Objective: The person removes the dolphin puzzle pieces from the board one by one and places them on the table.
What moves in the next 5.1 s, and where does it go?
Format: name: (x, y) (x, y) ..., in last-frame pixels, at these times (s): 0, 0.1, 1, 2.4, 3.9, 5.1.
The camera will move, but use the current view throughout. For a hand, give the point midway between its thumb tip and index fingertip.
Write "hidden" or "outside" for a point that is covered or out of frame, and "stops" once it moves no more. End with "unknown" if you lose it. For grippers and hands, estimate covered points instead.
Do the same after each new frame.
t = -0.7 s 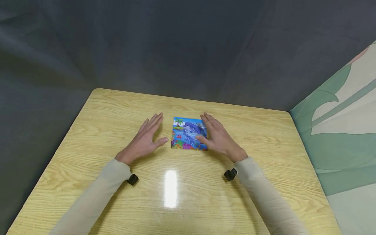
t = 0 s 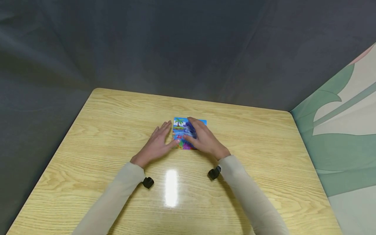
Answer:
palm tree puzzle piece: (179, 123) (179, 123) (179, 123) (179, 122) (180, 122) (210, 115)
left hand: (179, 131) (180, 131) (183, 137) stops
right hand: (190, 126) (189, 125) (185, 126) (183, 124) (183, 122) (214, 113)

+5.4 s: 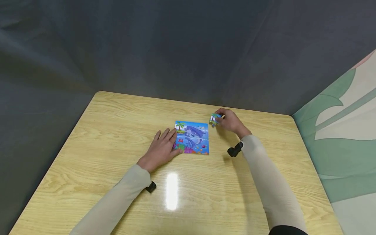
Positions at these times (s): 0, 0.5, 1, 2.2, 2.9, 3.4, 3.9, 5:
right hand: (219, 117) (221, 118) (222, 117) (205, 123) (198, 129) (197, 129) (196, 128) (199, 127)

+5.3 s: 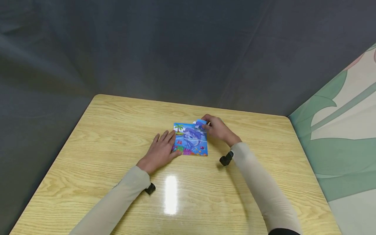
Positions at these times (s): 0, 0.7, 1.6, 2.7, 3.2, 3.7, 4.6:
purple dolphin puzzle piece: (200, 123) (222, 120) (229, 124) stops
right hand: (205, 125) (228, 119) (235, 124) (235, 124) (229, 121) (216, 122) (203, 130)

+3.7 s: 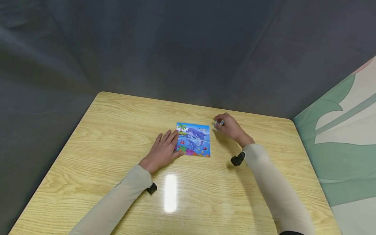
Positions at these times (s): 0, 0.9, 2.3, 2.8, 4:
right hand: (218, 123) (205, 130) stops

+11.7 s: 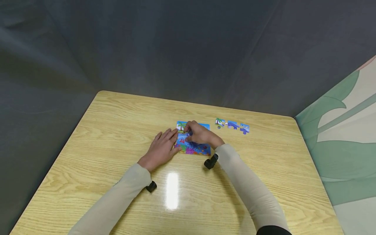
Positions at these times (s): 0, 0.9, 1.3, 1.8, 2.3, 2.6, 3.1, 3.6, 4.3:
blue water puzzle piece: (183, 137) (183, 136) (183, 135) (184, 134) (189, 132) (194, 132) (206, 129) (214, 130) (220, 133)
right hand: (189, 136) (190, 134) (190, 133) (190, 132) (196, 131) (203, 130) (214, 128) (223, 129) (229, 132)

